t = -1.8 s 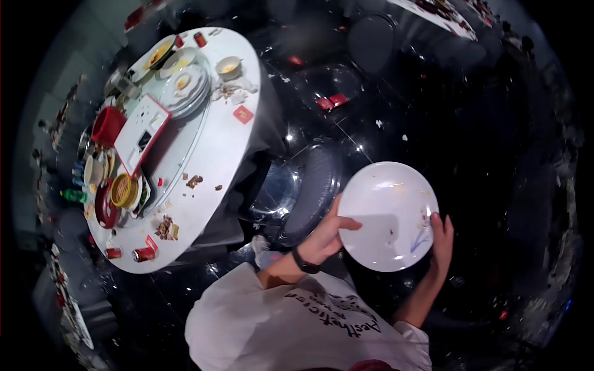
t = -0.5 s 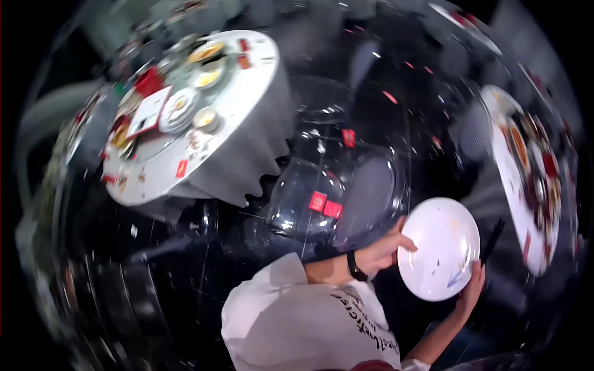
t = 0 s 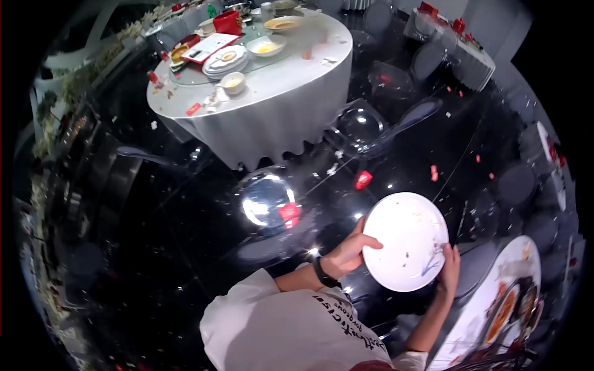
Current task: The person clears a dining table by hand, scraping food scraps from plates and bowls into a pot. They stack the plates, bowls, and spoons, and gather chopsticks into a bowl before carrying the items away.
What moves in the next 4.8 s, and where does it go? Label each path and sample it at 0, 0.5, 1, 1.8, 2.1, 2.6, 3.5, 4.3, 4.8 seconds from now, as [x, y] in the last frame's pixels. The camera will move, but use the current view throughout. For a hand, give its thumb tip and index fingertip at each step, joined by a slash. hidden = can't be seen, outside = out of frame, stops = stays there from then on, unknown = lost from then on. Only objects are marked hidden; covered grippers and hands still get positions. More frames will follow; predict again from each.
white plates with blue floral pattern: [406, 241] [495, 162] [464, 85] [365, 52] [307, 67] [274, 74] stops
handful of black chopsticks: [456, 239] [515, 162] [477, 76] [391, 32] [358, 32] [330, 50] [340, 23] [323, 8] [323, 10]
left hand: [380, 246]/[381, 219] [490, 159]/[480, 147] [466, 85]/[453, 79] [377, 53]/[368, 55] [321, 66]/[311, 71] [285, 70]/[280, 84] [345, 34]/[337, 32] [330, 8]/[329, 9] [330, 9]/[329, 10]
right hand: [447, 246]/[444, 242] [511, 167]/[507, 169] [476, 78]/[475, 82] [388, 31]/[388, 35] [362, 33]/[363, 37] [338, 48]/[339, 50] [347, 24]/[344, 23] [303, 7]/[304, 7] [307, 7]/[303, 7]

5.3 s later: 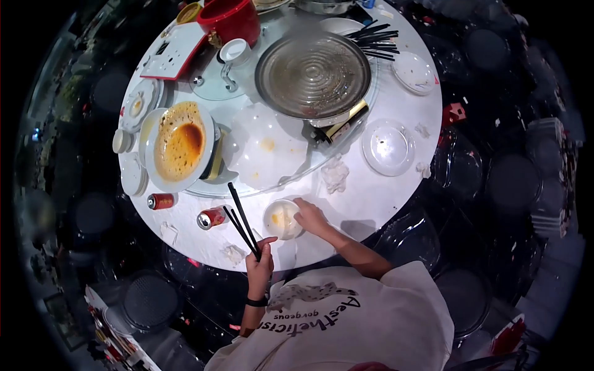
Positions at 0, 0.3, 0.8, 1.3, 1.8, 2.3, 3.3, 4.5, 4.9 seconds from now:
handful of black chopsticks: [244, 225] [229, 223] [264, 207] [309, 216] [277, 252] [218, 278] [120, 251] [116, 201] [132, 224]
single white plate: [388, 147] [388, 147] [424, 88] [412, 73] [417, 85] [410, 185] [124, 224] [129, 174] [129, 174]
small stack of white plates: [414, 73] [414, 73] [414, 73] [414, 73] [417, 91] [399, 203] [125, 229] [133, 175] [133, 175]
left hand: [267, 244]/[276, 240] [251, 241]/[259, 237] [297, 216]/[302, 210] [347, 219]/[347, 212] [316, 255]/[319, 247] [245, 290]/[245, 280] [118, 242]/[120, 239] [116, 219]/[117, 215] [142, 240]/[146, 238]
right hand: [294, 215]/[294, 203] [383, 173]/[383, 178] [436, 104]/[437, 107] [424, 81]/[425, 84] [429, 99]/[426, 98] [430, 214]/[427, 195] [124, 221]/[124, 204] [100, 220]/[101, 210] [221, 235]/[224, 223]

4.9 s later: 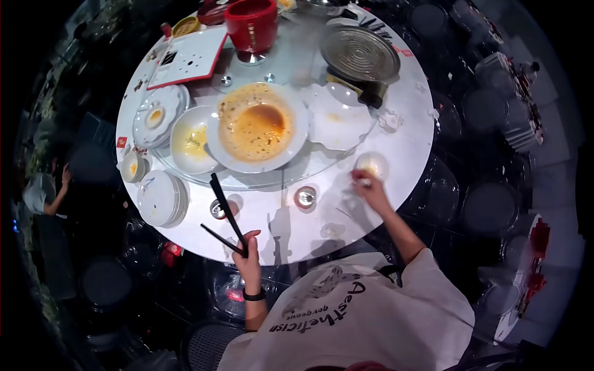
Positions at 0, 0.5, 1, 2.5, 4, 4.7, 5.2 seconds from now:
handful of black chopsticks: [228, 223] [290, 225] [208, 237] [108, 177] [386, 120] [437, 104] [420, 108]
small white bowl with yellow residue: [370, 169] [367, 174] [241, 224] [129, 166] stops
large white bowl of chopsticks and spoons: [348, 24] [348, 24] [348, 24] [348, 24] [409, 50] [445, 116] [434, 137]
left hand: [254, 236]/[259, 232] [322, 231]/[324, 227] [238, 240]/[232, 233] [124, 178]/[124, 173] [408, 137]/[406, 139] [437, 94]/[436, 93] [432, 119]/[432, 118]
right hand: [352, 186]/[351, 173] [386, 169]/[377, 163] [259, 215]/[248, 204] [395, 134]/[392, 133] [420, 67]/[416, 61] [457, 129]/[447, 119] [447, 143]/[435, 132]

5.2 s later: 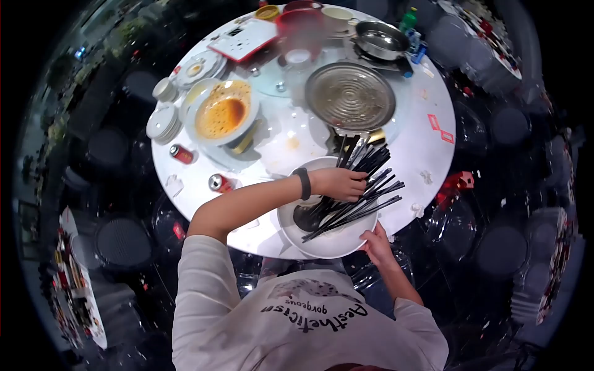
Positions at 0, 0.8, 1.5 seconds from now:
large white bowl of chopsticks and spoons: [328, 210] [184, 196] [132, 182]
left hand: [350, 192]/[351, 191] [144, 224]/[148, 208] [124, 207]/[125, 198]
right hand: [363, 236]/[363, 215] [200, 216]/[202, 200] [169, 160]/[168, 146]

